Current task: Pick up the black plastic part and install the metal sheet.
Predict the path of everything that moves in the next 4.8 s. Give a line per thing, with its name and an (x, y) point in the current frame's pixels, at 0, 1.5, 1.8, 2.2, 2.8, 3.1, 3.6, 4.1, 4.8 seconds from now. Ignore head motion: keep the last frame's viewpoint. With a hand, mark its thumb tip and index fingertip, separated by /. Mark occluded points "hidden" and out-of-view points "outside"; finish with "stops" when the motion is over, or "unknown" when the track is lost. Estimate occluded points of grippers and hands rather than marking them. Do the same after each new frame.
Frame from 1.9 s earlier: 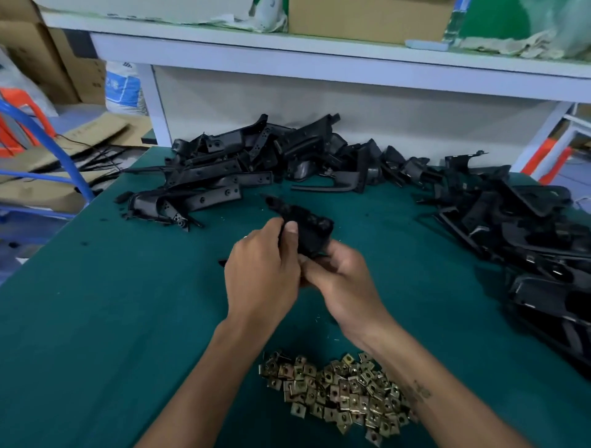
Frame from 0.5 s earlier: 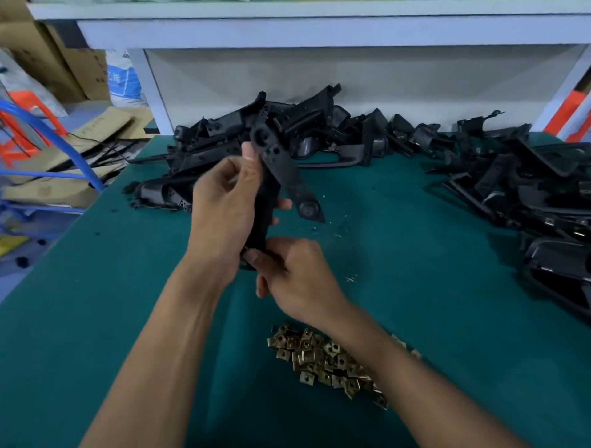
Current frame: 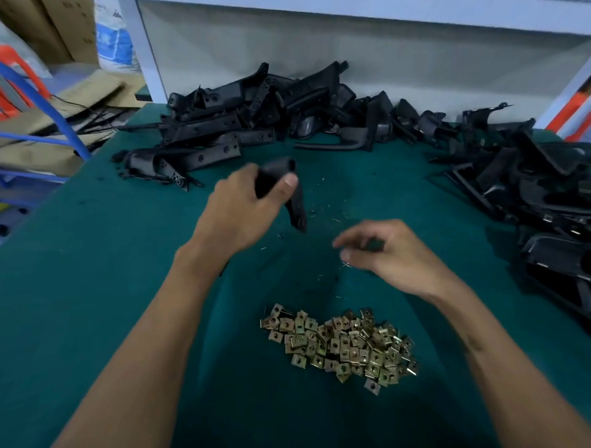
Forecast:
black plastic bracket: (277, 185) (291, 226) (300, 225) (304, 222) (304, 221) (303, 220) (305, 222) (305, 220) (298, 219)
brass metal clip: hidden (348, 237) (336, 235) (334, 231) (334, 227) (337, 226) (330, 230) (327, 231) hidden
left hand: (294, 175)/(264, 200) (302, 212)/(298, 233) (312, 220)/(306, 227) (317, 225)/(309, 225) (320, 223)/(309, 222) (319, 224)/(308, 223) (321, 225)/(310, 224) (322, 225)/(310, 227) (311, 227)/(302, 228)
right hand: (341, 254)/(333, 248) (347, 249)/(339, 234) (338, 242)/(335, 230) (336, 233)/(334, 223) (338, 229)/(342, 222) (338, 228)/(346, 225) (331, 231)/(338, 230) (330, 235)/(328, 236) (369, 216)/(365, 219)

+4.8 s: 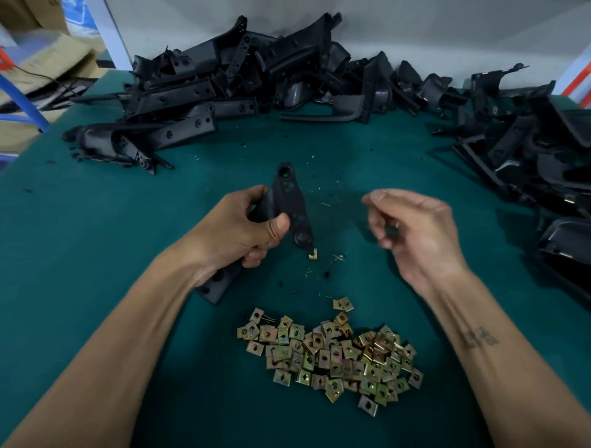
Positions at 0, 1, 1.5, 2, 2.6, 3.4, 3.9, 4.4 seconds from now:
black plastic bracket: (280, 208) (291, 213) (293, 215) (297, 219) (297, 219) (297, 218) (294, 215) (290, 214)
brass metal clip: (313, 254) (313, 259) (321, 246) (329, 232) (332, 230) (325, 232) (318, 230) (311, 227)
left hand: (295, 218)/(286, 218) (301, 221)/(301, 223) (304, 223)/(304, 220) (312, 228)/(310, 219) (313, 228)/(307, 219) (311, 227)/(307, 221) (306, 227)/(306, 224) (301, 224)/(300, 222)
right hand: (366, 202)/(361, 206) (316, 225)/(305, 209) (324, 217)/(315, 208) (338, 239)/(332, 225) (331, 237)/(340, 230) (326, 235)/(332, 232) (328, 239)/(327, 232) (327, 232)/(328, 228)

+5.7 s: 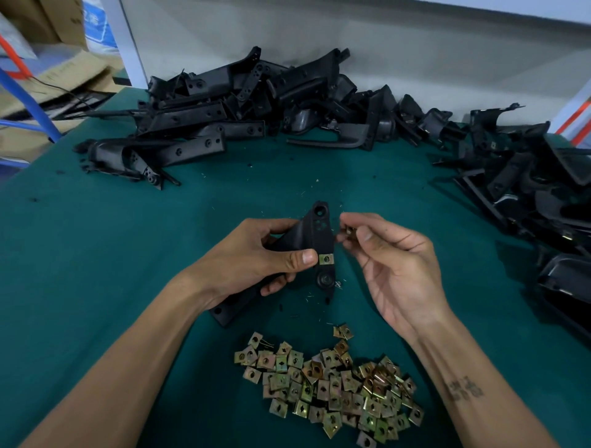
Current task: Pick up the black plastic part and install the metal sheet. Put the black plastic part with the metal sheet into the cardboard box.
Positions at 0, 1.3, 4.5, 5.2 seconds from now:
brass metal clip: (350, 232) (338, 229) hidden hidden
left hand: (316, 254)/(320, 236) (326, 263)/(321, 238) (244, 181)/(261, 191) (268, 199)/(278, 207)
right hand: (352, 237)/(343, 221) (347, 234)/(346, 233) (520, 333)/(497, 319) (352, 139)/(357, 147)

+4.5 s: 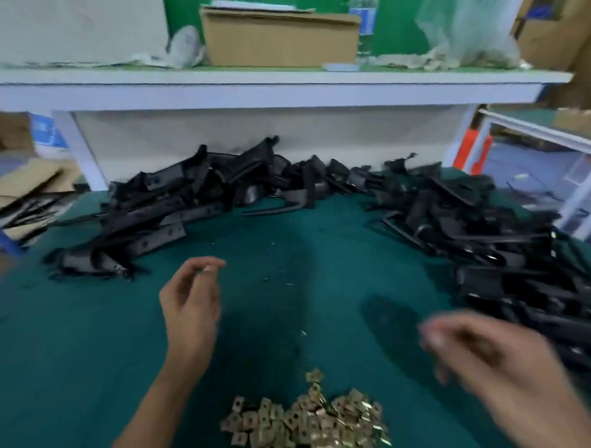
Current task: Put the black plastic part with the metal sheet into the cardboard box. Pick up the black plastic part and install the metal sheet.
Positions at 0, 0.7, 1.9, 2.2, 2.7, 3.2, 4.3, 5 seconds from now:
black plastic bracket: (292, 200) (286, 200) (261, 303) (264, 305) (261, 294) (266, 294) (260, 296) (257, 295)
brass metal clip: (310, 377) (310, 377) (310, 377) (314, 373) (295, 278) (291, 289) (290, 292) (281, 298)
left hand: (206, 263)/(222, 268) (229, 273)/(239, 277) (278, 300)/(255, 311) (283, 302)/(259, 310) (275, 294)/(254, 305) (276, 293)/(258, 310) (276, 296)/(253, 312) (270, 293)/(250, 308)
right hand: (425, 337)/(417, 330) (295, 203)/(300, 209) (322, 384)/(311, 367) (319, 376)/(320, 370) (298, 281)/(291, 273) (295, 288)/(291, 278) (291, 290)/(292, 285) (292, 289)/(285, 295)

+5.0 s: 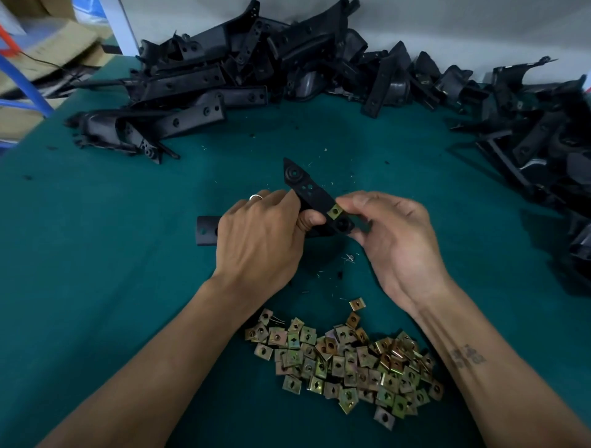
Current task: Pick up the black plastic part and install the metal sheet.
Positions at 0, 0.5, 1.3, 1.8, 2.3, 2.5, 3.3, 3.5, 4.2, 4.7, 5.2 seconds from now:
black plastic bracket: (306, 201) (296, 197) (316, 206) (326, 221) (327, 220) (327, 219) (332, 222) (332, 221) (329, 221) stops
brass metal clip: (335, 212) (325, 205) (346, 221) (352, 238) (352, 237) (353, 237) (356, 243) (355, 243) (354, 241) stops
brass metal clip: (357, 304) (357, 304) (380, 224) (374, 182) (366, 194) (372, 202) (349, 202) (346, 205) (344, 202) (342, 199) (338, 201)
left hand: (322, 202)/(292, 218) (314, 197)/(285, 216) (332, 208)/(299, 229) (340, 223)/(301, 241) (341, 222)/(301, 241) (340, 222)/(301, 240) (345, 228)/(310, 237) (345, 227)/(311, 236) (343, 226)/(307, 237) (341, 223)/(304, 238) (340, 222)/(302, 236)
right hand: (352, 203)/(341, 209) (367, 198)/(334, 205) (380, 233)/(378, 222) (373, 186)/(371, 179) (364, 198)/(370, 200) (375, 205)/(380, 205) (344, 208)/(351, 191) (348, 207)/(353, 199) (344, 201)/(353, 202) (346, 201)/(350, 201) (341, 203)/(348, 200)

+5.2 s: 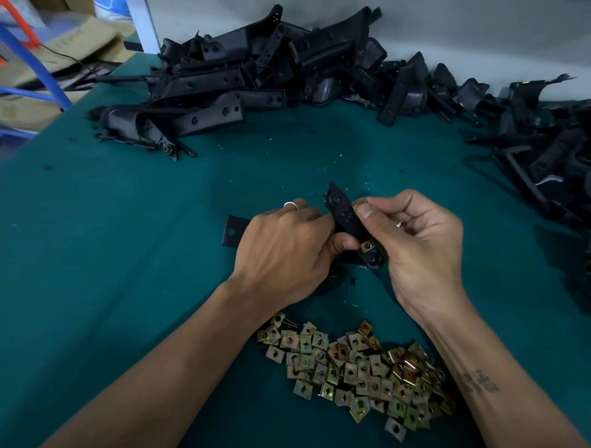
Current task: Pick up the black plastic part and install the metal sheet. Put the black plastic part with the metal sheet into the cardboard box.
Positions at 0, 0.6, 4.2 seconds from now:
black plastic bracket: (343, 224) (344, 230) outside
left hand: (357, 228)/(317, 240) (357, 233)/(317, 245) outside
right hand: (359, 209)/(368, 207) (353, 214)/(365, 215) outside

